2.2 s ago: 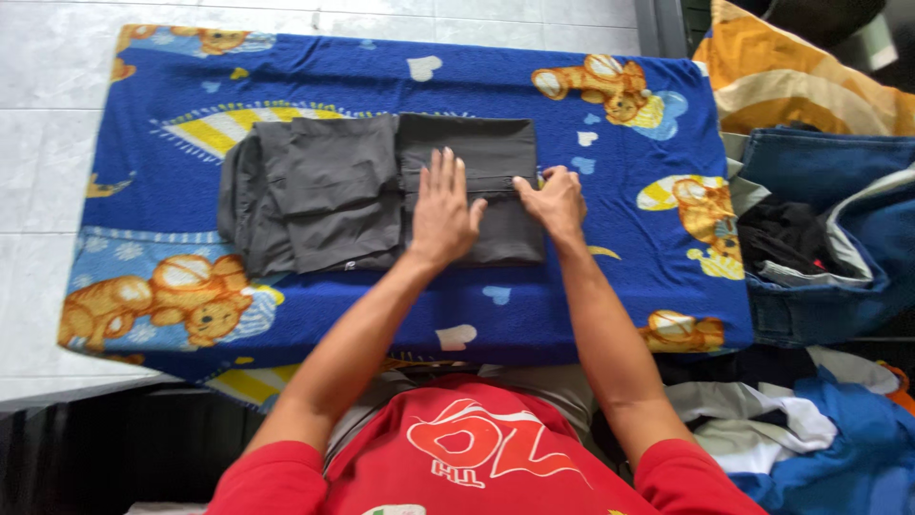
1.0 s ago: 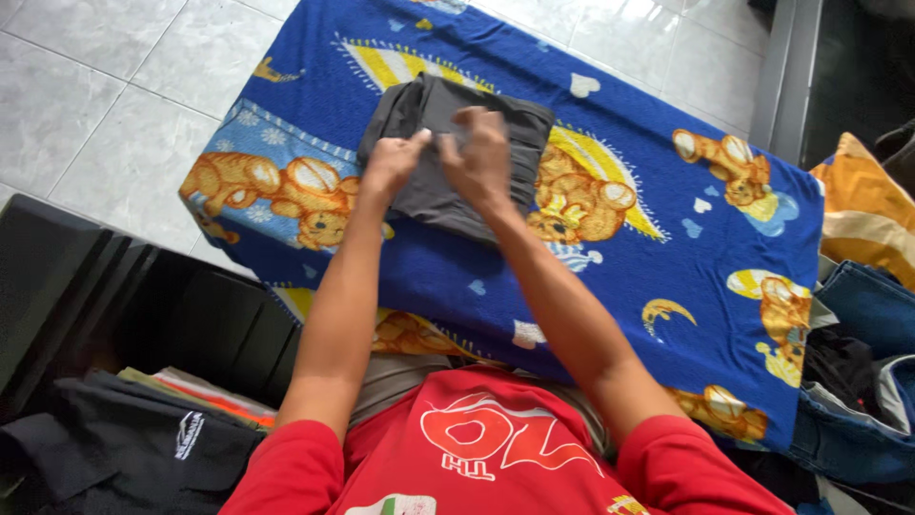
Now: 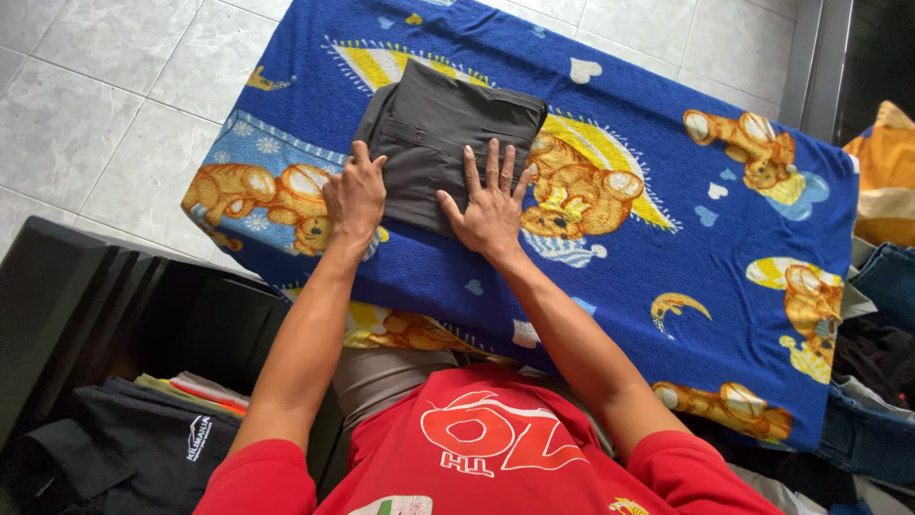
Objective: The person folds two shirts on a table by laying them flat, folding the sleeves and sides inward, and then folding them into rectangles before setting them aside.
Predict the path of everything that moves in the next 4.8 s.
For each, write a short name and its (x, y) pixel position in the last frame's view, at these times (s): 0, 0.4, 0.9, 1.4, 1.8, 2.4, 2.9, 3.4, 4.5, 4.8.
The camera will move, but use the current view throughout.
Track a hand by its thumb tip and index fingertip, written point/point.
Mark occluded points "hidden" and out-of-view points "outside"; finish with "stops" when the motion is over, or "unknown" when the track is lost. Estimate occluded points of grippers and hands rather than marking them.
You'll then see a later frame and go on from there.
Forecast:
dark grey button-up shirt: (446, 150) (447, 161) (447, 159) (428, 118) (393, 175) (476, 150) (531, 179) (532, 179) (528, 199) (531, 199)
left hand: (384, 157)/(363, 156) (449, 174)/(427, 136) (454, 174)/(420, 132) (364, 116)/(411, 111) (354, 181)/(395, 155) (437, 137)/(473, 114) (445, 178)/(483, 155) (458, 205)/(449, 210) (473, 204)/(439, 194) (475, 204)/(443, 202)
right hand: (439, 195)/(469, 148) (504, 168)/(529, 173) (490, 166)/(500, 164) (423, 118)/(433, 87) (397, 266)/(409, 218) (590, 147)/(554, 132) (598, 188)/(589, 178) (587, 225)/(609, 199) (581, 224)/(619, 221) (576, 229)/(590, 231)

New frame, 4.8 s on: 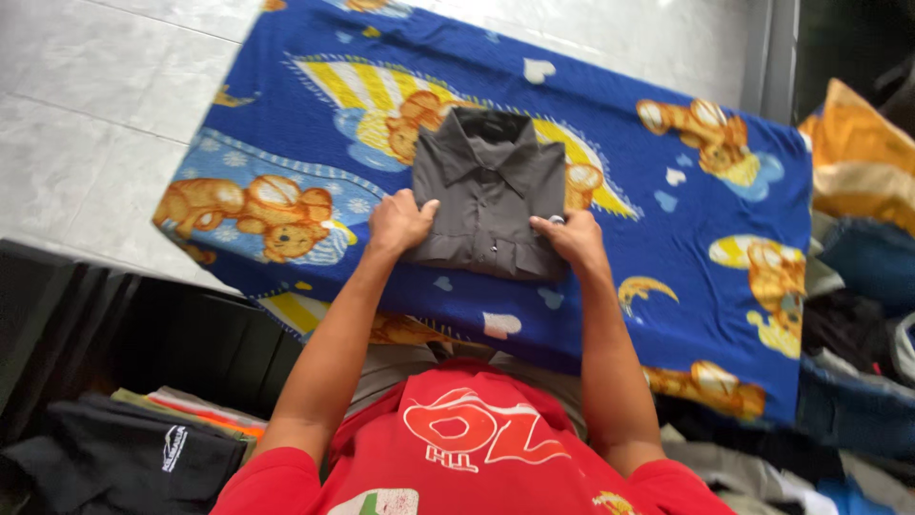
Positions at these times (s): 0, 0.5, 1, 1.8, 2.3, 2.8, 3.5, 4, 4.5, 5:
dark grey button-up shirt: (489, 197) (479, 208) (383, 213) (177, 425) (194, 426) (205, 425) stops
left hand: (436, 205)/(408, 206) (432, 196)/(442, 196) (277, 222)/(292, 207) outside outside outside (165, 459)/(99, 467) (364, 227)/(351, 204) (678, 243)/(679, 219) (846, 434)/(850, 419)
right hand: (532, 223)/(549, 226) (549, 209)/(541, 193) (437, 186)/(414, 165) (200, 389)/(197, 348) (226, 392)/(196, 346) (204, 408)/(160, 378) (176, 417)/(137, 382) (473, 191)/(466, 181) (723, 296)/(722, 284) outside

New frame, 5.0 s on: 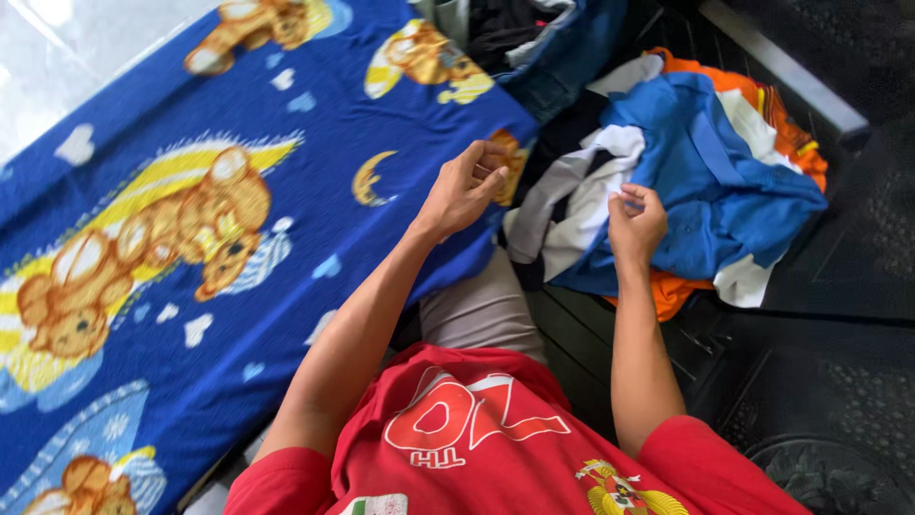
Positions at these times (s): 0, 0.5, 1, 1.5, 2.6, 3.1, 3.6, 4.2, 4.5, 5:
blue short-sleeved shirt: (701, 183) (682, 195) (668, 196) (627, 237) (128, 194) (169, 241) (178, 248) (141, 249) (127, 288) (96, 209)
left hand: (504, 169)/(500, 151) (543, 181)/(543, 176) (577, 190)/(567, 203) (545, 187)/(547, 196) outside/(21, 235) (133, 273)/(24, 286) (57, 378)/(30, 387) (97, 382)/(58, 366) outside outside
right hand: (613, 194)/(625, 185) (618, 185)/(621, 183) (578, 208)/(584, 213) (596, 236)/(635, 189) outside (276, 146)/(255, 100) (264, 73)/(278, 69) (326, 234)/(309, 217) (364, 139)/(355, 142) (204, 21)/outside

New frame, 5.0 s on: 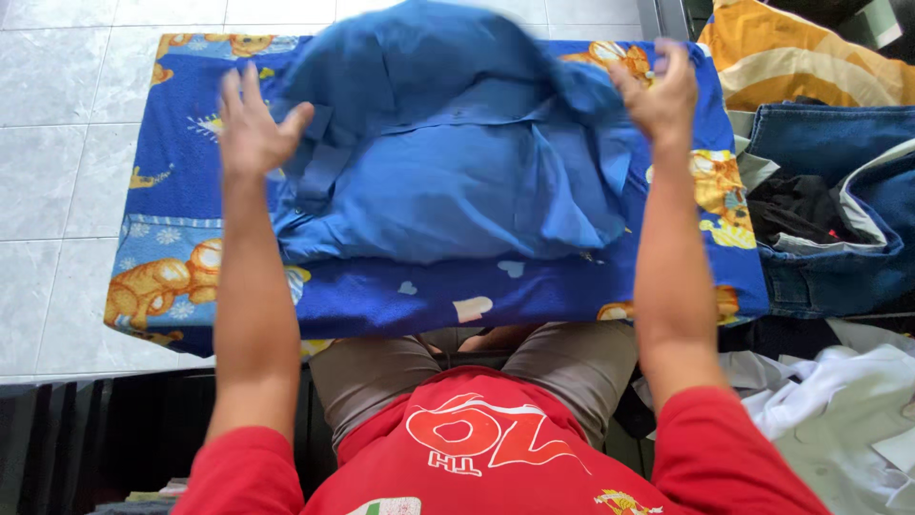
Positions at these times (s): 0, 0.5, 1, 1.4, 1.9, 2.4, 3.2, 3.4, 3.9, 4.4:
blue short-sleeved shirt: (450, 143) (454, 131) (455, 135) (450, 134) (455, 152) (454, 156) (457, 153) (459, 156) (456, 173) (460, 177)
left hand: (310, 111)/(242, 64) (331, 233)/(304, 242) (325, 221)/(328, 215) (295, 197)/(294, 202) (326, 269)/(319, 266) (297, 233)/(301, 251) (326, 270)/(306, 282) (295, 266)/(302, 278) (314, 327)/(324, 324) (327, 347)/(333, 346)
right hand: (606, 80)/(649, 53) (574, 190)/(612, 182) (620, 182)/(622, 188) (623, 178)/(632, 177) (581, 240)/(623, 200) (600, 176)/(606, 177) (605, 234)/(627, 231) (621, 237)/(645, 223) (621, 259)/(653, 238) (625, 259)/(661, 234)

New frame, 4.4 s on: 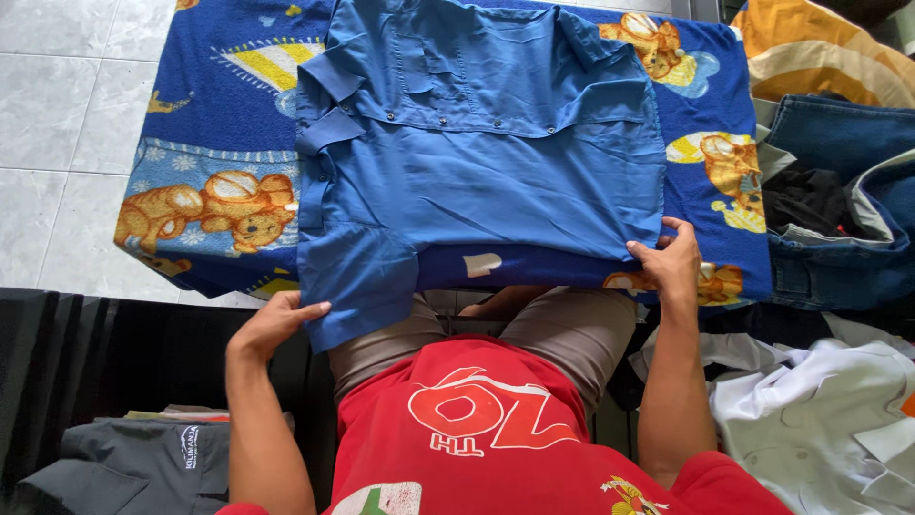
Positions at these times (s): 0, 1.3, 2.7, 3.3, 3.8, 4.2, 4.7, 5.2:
blue short-sleeved shirt: (475, 146) (479, 122) (445, 140) (451, 157) (448, 169) (444, 165) (459, 163) (456, 181)
left hand: (327, 307)/(332, 308) (339, 28)/(328, 1) (317, 170)/(253, 161) (238, 202)/(244, 213) (252, 204)/(240, 239) (403, 194)/(398, 188) (426, 194)/(419, 151) (338, 83)/(331, 79)
right hand: (630, 244)/(668, 222) (662, 57)/(686, 40) (576, 188)/(609, 188) (638, 184)/(640, 181) (656, 209)/(658, 186) (601, 239)/(630, 195) (644, 214)/(662, 194) (649, 180)/(675, 173)

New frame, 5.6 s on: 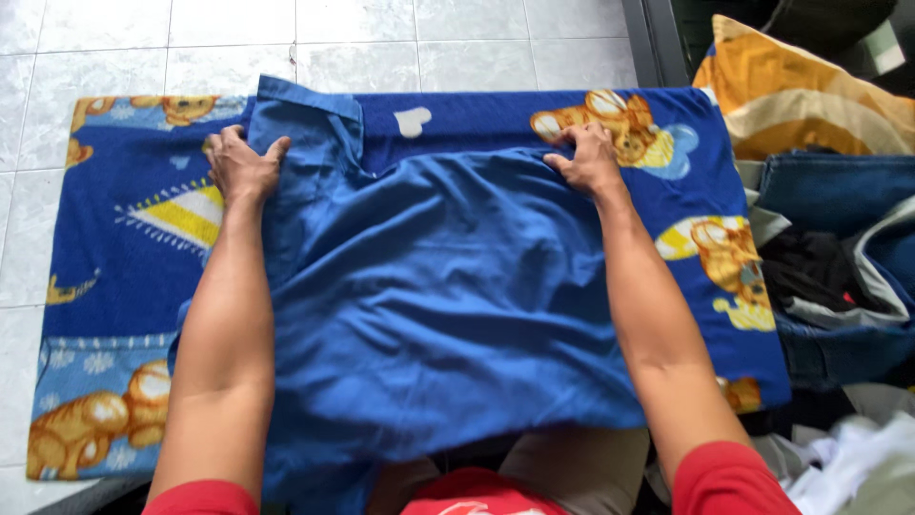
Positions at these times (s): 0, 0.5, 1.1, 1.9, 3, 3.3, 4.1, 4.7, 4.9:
blue short-sleeved shirt: (429, 293) (429, 262) (419, 269) (414, 249) (406, 261) (392, 250) (385, 242) (406, 240) (414, 241)
left hand: (286, 144)/(237, 133) (240, 41)/(219, 41) (273, 119)/(246, 112) (384, 264)/(358, 220) (494, 296)/(502, 275) (506, 268)/(508, 267) (484, 265)/(462, 298) (595, 368)/(606, 305) (582, 373)/(590, 334)
right hand: (549, 151)/(557, 137) (569, 78)/(584, 75) (570, 88)/(583, 86) (589, 200)/(609, 182) (518, 348)/(498, 307) (564, 284)/(564, 270) (569, 175)/(570, 163) (586, 237)/(595, 213) (609, 241)/(623, 236)

